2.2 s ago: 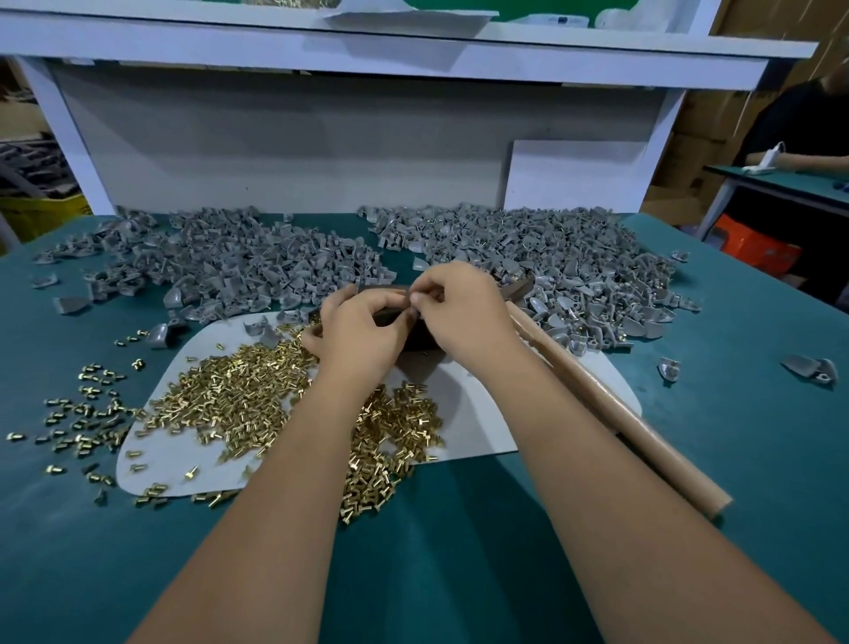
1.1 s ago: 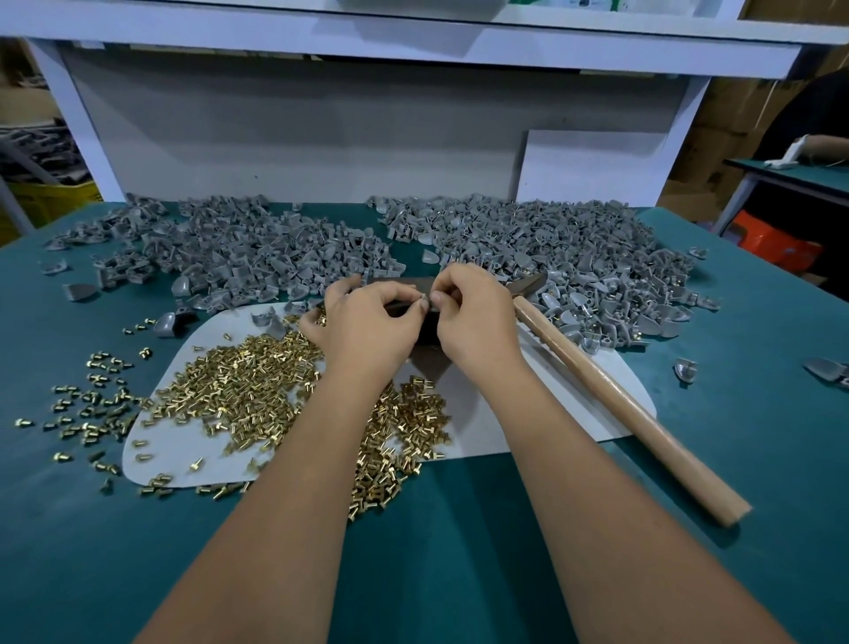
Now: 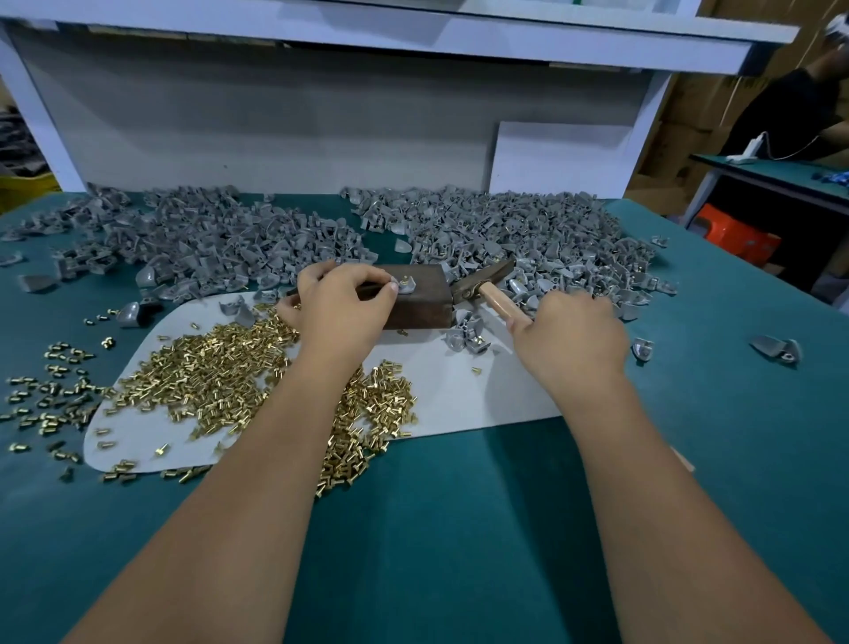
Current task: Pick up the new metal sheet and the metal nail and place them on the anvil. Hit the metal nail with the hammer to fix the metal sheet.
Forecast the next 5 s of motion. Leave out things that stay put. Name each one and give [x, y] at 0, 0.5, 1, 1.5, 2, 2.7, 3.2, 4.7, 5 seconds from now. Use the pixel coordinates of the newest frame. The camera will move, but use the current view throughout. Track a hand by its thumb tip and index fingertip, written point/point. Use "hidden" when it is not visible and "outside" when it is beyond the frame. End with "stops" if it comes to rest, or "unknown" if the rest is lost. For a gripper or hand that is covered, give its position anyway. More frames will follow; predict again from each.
hammer with wooden handle: [564, 356] [566, 339] [550, 289] [555, 277] [532, 333] [538, 332] [567, 339] [567, 386] [567, 386]
small grey metal piece: [405, 284] [409, 285] [411, 282] [409, 283] [408, 286] [409, 284] [406, 281] [468, 297] [563, 352]
left hand: [397, 278]/[398, 283] [396, 277]/[396, 280] [400, 279]/[396, 281] [396, 280]/[393, 280] [397, 277]/[394, 282] [396, 278]/[393, 278] [393, 280]/[393, 287] [445, 298]/[453, 285] [422, 283]/[430, 280]
right hand: [522, 313]/[552, 319] [524, 313]/[541, 300] [501, 252]/[501, 225] [512, 259]/[492, 182] [485, 311]/[459, 240] [491, 315]/[475, 241] [528, 308]/[528, 241] [485, 291]/[476, 291] [627, 312]/[614, 320]

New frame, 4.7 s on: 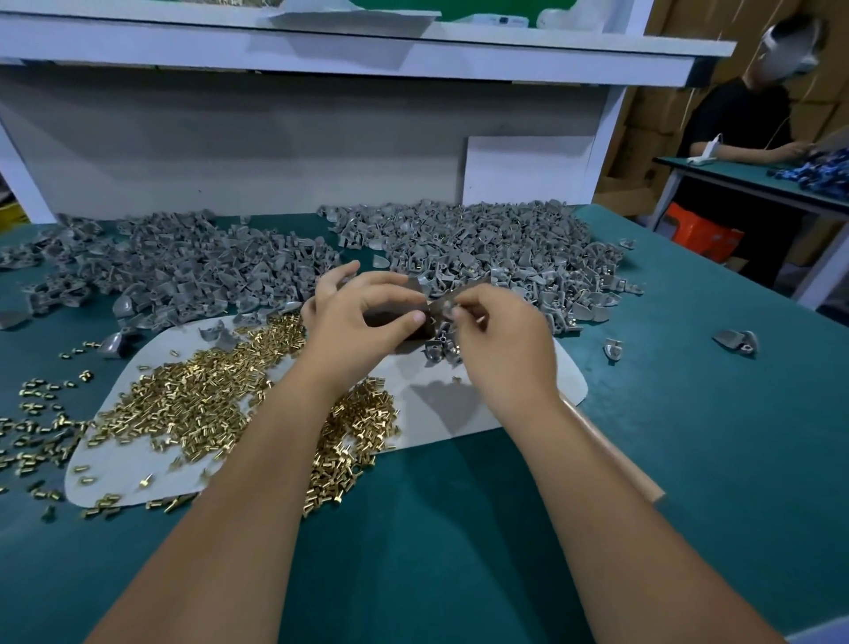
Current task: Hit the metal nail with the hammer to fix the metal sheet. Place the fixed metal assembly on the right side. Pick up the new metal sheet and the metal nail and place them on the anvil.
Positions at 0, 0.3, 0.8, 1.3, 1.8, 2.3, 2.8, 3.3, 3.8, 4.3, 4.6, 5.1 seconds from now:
small grey metal piece: [444, 309] [539, 357] [539, 357] [541, 356] [607, 365] stops
small grey metal piece: hidden hidden hidden hidden hidden hidden [276, 295] [329, 289] [351, 294] [358, 301] [359, 300] [358, 288]
small brass nail: hidden hidden hidden hidden hidden hidden hidden hidden [356, 301] [391, 297] [363, 307] [385, 304]
left hand: [422, 313]/[427, 300] [398, 299]/[406, 296] [384, 294]/[396, 299] [378, 292]/[389, 299] [314, 296]/[346, 273] [235, 348]/[250, 333] [265, 296]/[268, 282] [320, 295]/[318, 274] [342, 300]/[343, 274] [328, 292]/[344, 278] [347, 300]/[359, 285] [342, 297]/[361, 255]
right hand: [460, 304]/[451, 303] [595, 316]/[583, 324] [619, 350]/[588, 331] [532, 341]/[507, 345] [404, 271]/[397, 233] [319, 347]/[305, 332] [278, 394]/[280, 390] [273, 406]/[287, 411] [358, 302]/[354, 306] [392, 298]/[383, 294] [370, 310]/[360, 308] [391, 304]/[379, 303]

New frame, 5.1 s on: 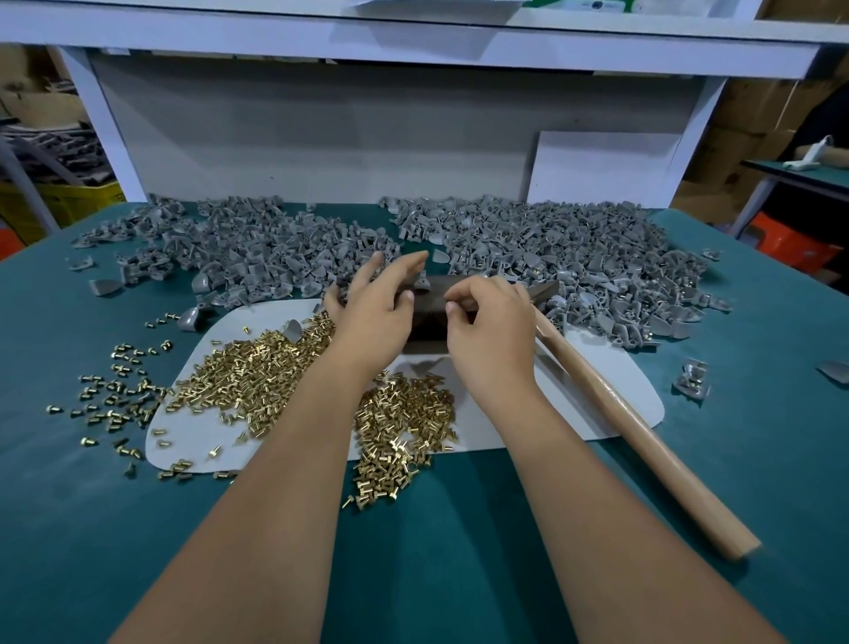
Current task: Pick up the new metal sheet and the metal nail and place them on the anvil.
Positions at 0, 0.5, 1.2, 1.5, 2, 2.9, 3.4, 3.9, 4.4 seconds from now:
small brass nail: [448, 301] [448, 304] [430, 274] [425, 284] stops
left hand: [405, 290]/[427, 249] [421, 286]/[430, 276] [413, 285]/[421, 271] [414, 282]/[421, 277] [415, 282]/[421, 276] [428, 290]/[430, 283] stops
right hand: [454, 301]/[443, 300] [454, 303]/[442, 298] [431, 267]/[424, 267] [429, 279]/[421, 279] [429, 277]/[420, 280] [428, 284]/[421, 286] [437, 283]/[425, 289] [436, 285]/[425, 286] [431, 284]/[426, 282]

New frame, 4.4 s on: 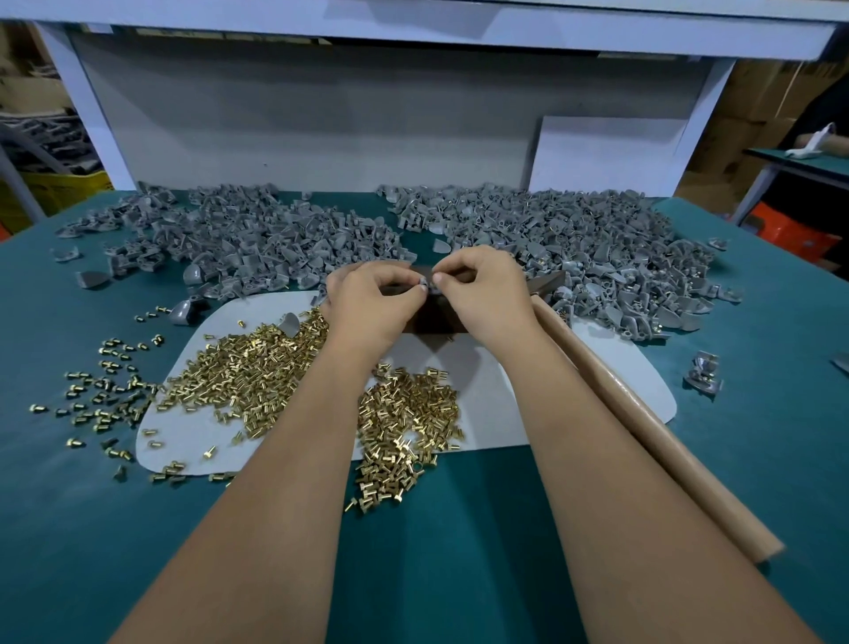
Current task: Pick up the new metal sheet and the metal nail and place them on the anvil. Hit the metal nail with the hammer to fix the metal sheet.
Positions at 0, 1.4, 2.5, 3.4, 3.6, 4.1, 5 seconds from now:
hammer with wooden handle: [625, 401] [625, 401] [625, 401] [625, 401] [625, 401] [615, 397] [576, 330]
right hand: [433, 275]/[428, 273] [442, 276]/[433, 282] [435, 272]/[427, 278] [441, 273]/[428, 278] [463, 258]/[446, 245] [553, 340]/[573, 345] [519, 306]/[505, 226]

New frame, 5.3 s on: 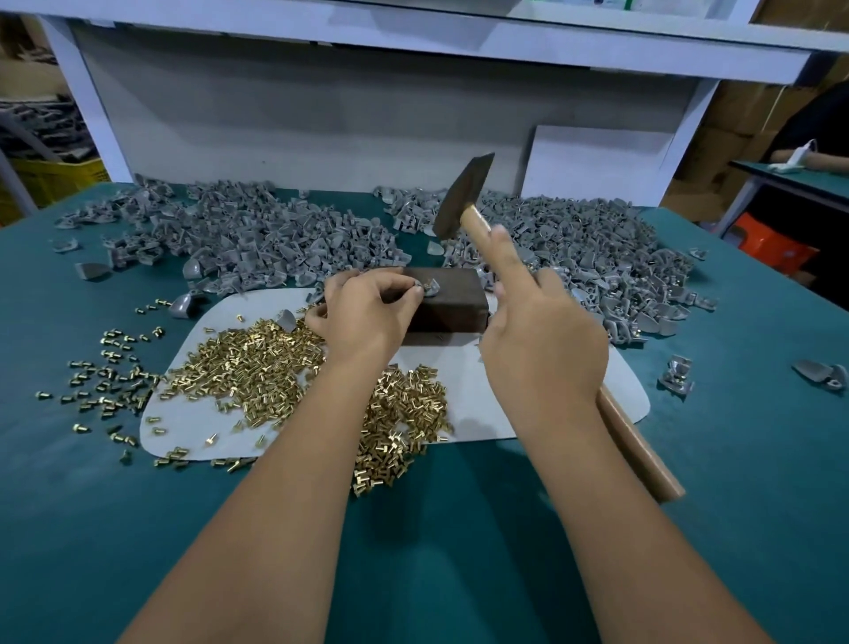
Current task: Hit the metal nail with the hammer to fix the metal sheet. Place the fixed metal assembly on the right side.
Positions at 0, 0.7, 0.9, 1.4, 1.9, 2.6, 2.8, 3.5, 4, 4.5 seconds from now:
hammer with wooden handle: [552, 325] [555, 337] [553, 341] [544, 331] [544, 334] [567, 355] [564, 358] [555, 362] [570, 374] [570, 374]
small grey metal piece: [431, 287] [430, 288] [429, 286] [429, 286] [430, 286] [425, 285] [424, 285] [427, 278] [453, 282] hidden
small brass nail: [432, 285] [432, 285] [431, 285] [431, 285] [431, 285] [426, 281] [424, 282] [427, 275] [453, 279] hidden
left hand: [423, 284]/[423, 288] [420, 283]/[419, 290] [419, 283]/[418, 287] [419, 283]/[417, 290] [419, 280]/[416, 286] [417, 280]/[418, 285] [414, 280]/[418, 283] [415, 274]/[421, 281] [448, 285]/[453, 271] [340, 282]/[371, 239]
right hand: [504, 309]/[499, 229] [506, 306]/[492, 229] [504, 305]/[493, 230] [496, 306]/[480, 234] [496, 302]/[482, 227] [519, 315]/[510, 249] [517, 319]/[503, 255] [501, 313]/[490, 291] [460, 280]/[447, 270] [466, 232]/[497, 169]

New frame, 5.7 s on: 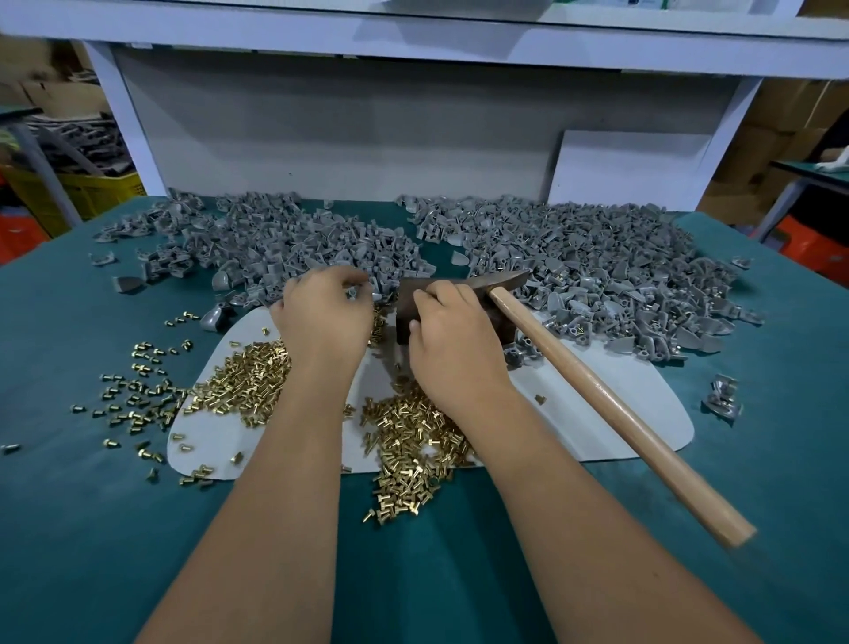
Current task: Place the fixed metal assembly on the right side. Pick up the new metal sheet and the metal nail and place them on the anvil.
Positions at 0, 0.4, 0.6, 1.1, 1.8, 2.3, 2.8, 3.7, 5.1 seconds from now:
small grey metal piece: [367, 285] [436, 280] [437, 286] [434, 297] [444, 298] [437, 300] [442, 307] [441, 305] [440, 300]
left hand: [359, 280]/[366, 270] [434, 292]/[439, 268] [437, 290]/[440, 273] [423, 276]/[430, 276] [424, 308]/[448, 278] [423, 290]/[431, 268] [434, 306]/[441, 296] [435, 299]/[436, 300] [433, 297]/[435, 293]
right hand: [420, 317]/[419, 293] [462, 290]/[455, 279] [485, 280]/[480, 257] [470, 288]/[462, 275] [465, 292]/[461, 273] [466, 296]/[456, 288] [455, 293]/[451, 240] [456, 303]/[409, 249] [450, 286]/[447, 282]

